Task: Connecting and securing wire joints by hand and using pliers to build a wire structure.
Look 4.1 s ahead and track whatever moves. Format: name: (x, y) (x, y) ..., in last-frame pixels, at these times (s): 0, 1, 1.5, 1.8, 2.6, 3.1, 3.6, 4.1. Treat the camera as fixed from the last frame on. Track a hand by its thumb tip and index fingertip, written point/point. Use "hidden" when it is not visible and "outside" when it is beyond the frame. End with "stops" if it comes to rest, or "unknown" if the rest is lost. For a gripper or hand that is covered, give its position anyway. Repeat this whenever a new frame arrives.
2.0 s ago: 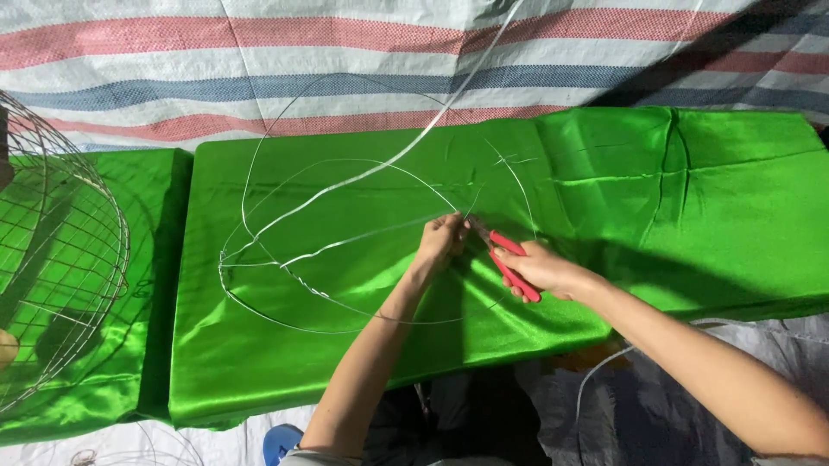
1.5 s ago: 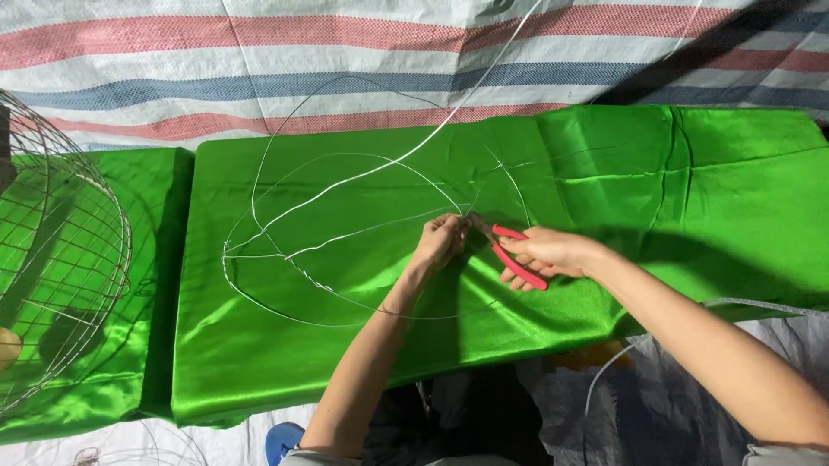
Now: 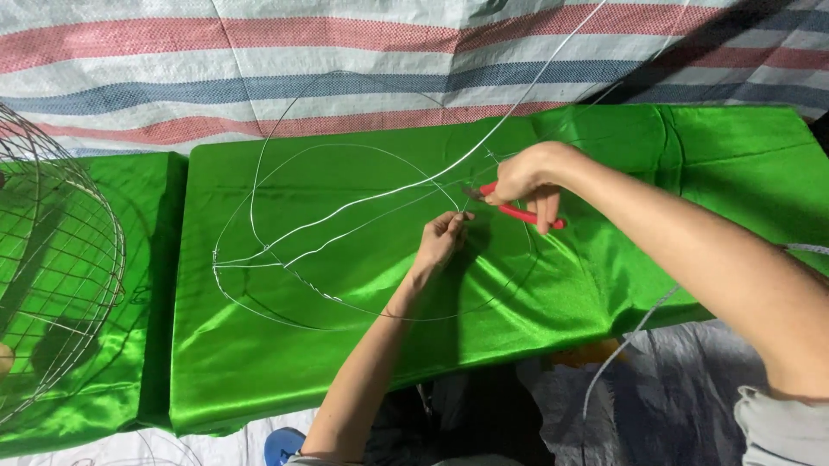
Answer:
red-handled pliers: (510, 203) (554, 187) (567, 218) (562, 224) (571, 221) stops
looped wire frame: (373, 215) (377, 218) (371, 222) (372, 220) (377, 219) (385, 224) stops
right hand: (488, 201)/(512, 194) (565, 193)/(582, 210) (557, 231)/(573, 211) (545, 238)/(572, 211) (463, 211)/(480, 219) (475, 209)/(478, 223) (479, 211)/(470, 221) (483, 209)/(467, 217)

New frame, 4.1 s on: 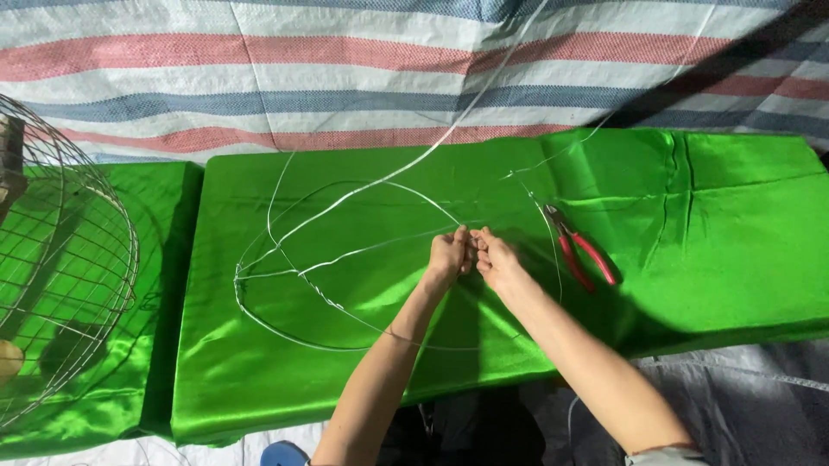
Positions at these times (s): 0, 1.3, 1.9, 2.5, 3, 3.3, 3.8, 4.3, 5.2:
looped wire frame: (394, 241) (383, 237) (367, 228) (364, 226) (366, 229) (367, 230) (375, 227) stops
left hand: (463, 227)/(474, 244) (458, 227)/(465, 233) (438, 216)/(446, 229) (431, 216)/(442, 228) (432, 215)/(440, 229) (431, 217)/(440, 229) (436, 214)/(445, 225) (435, 212)/(444, 220) (436, 210)/(445, 218)
right hand: (486, 228)/(471, 234) (470, 214)/(469, 225) (457, 203)/(447, 211) (450, 206)/(447, 213) (446, 208)/(438, 216) (450, 208)/(436, 216) (452, 204)/(440, 210) (501, 213)/(501, 220) (568, 270)/(583, 246)

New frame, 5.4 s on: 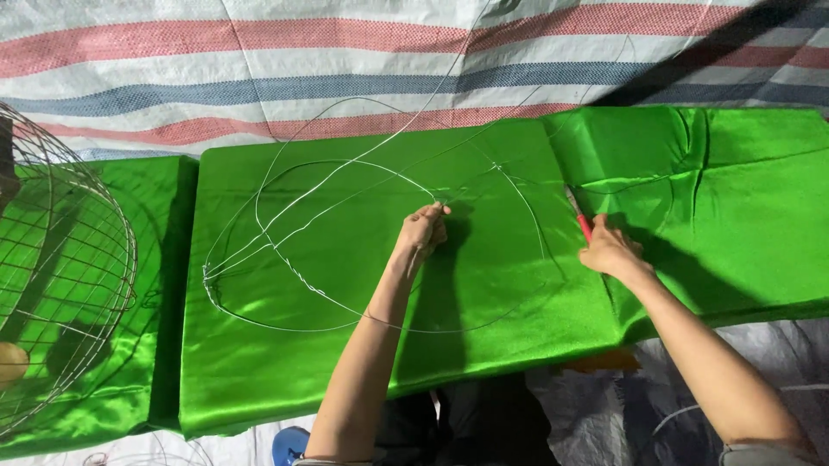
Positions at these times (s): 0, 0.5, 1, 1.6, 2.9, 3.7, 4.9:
red-handled pliers: (586, 227) (567, 186) (495, 185) (483, 190) (482, 192) (481, 184) (480, 183)
right hand: (582, 257)/(595, 228) (589, 209)/(566, 204) (528, 196)/(515, 188) (508, 197)/(506, 192) (497, 201)/(505, 188) (515, 174)/(504, 176) (500, 181)/(502, 179)

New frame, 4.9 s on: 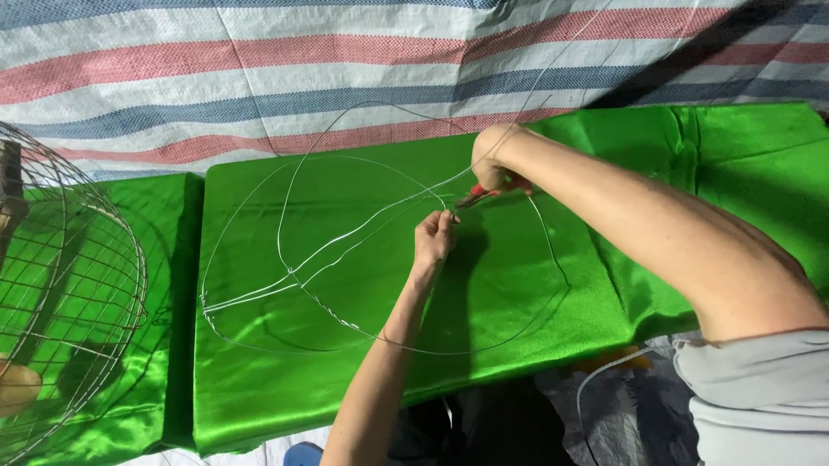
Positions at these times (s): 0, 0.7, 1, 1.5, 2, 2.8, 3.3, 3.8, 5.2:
red-handled pliers: (487, 190) (492, 194) (485, 197) (487, 203) (498, 219) (517, 215) (488, 237) stops
right hand: (506, 188)/(507, 186) (518, 202)/(519, 195) (506, 194)/(510, 196) (517, 210)/(500, 204) (529, 232)/(514, 217) (540, 228)/(528, 215) (476, 238)/(494, 235) (477, 237)/(498, 229) (483, 236)/(500, 235)

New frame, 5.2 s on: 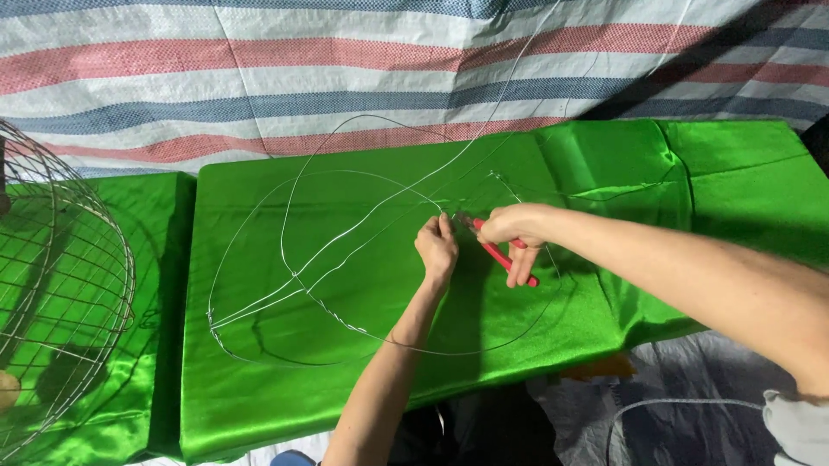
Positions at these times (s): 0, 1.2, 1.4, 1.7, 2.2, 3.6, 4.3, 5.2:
red-handled pliers: (494, 243) (477, 254) (475, 255) (477, 255) (472, 255) (487, 251) (509, 241) (500, 243)
left hand: (446, 218)/(456, 231) (440, 217)/(449, 228) (442, 216)/(450, 227) (442, 217)/(451, 228) (439, 217)/(448, 226) (437, 223)/(447, 232) (423, 224)/(447, 223) (437, 235)/(439, 214)
right hand: (483, 242)/(499, 242) (467, 245)/(479, 261) (463, 245)/(476, 263) (462, 241)/(476, 266) (459, 244)/(470, 268) (477, 254)/(490, 255) (495, 246)/(513, 242) (483, 247)/(499, 244)

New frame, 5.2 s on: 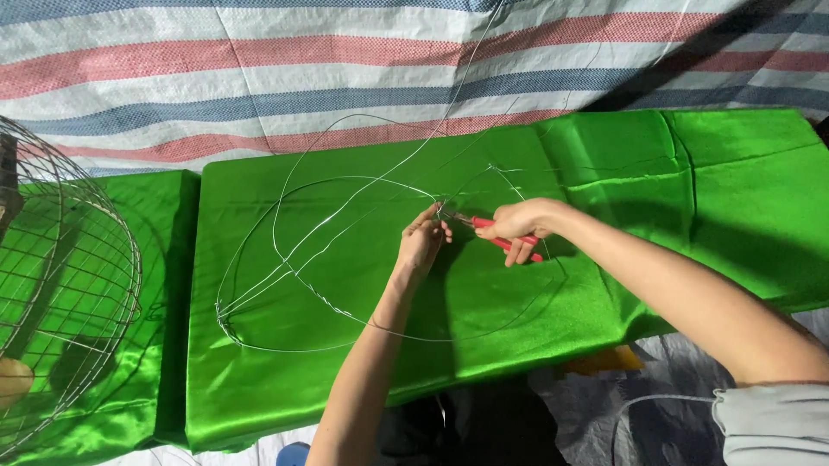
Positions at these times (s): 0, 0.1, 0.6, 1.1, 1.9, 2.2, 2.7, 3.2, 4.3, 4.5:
right hand: (479, 234)/(496, 232) (480, 236)/(495, 234) (471, 232)/(492, 224) (468, 227)/(488, 215) (465, 226)/(487, 216) (467, 225)/(489, 222) (470, 232)/(487, 222) (477, 245)/(483, 234) (482, 236)/(480, 224) (479, 231)/(469, 226)

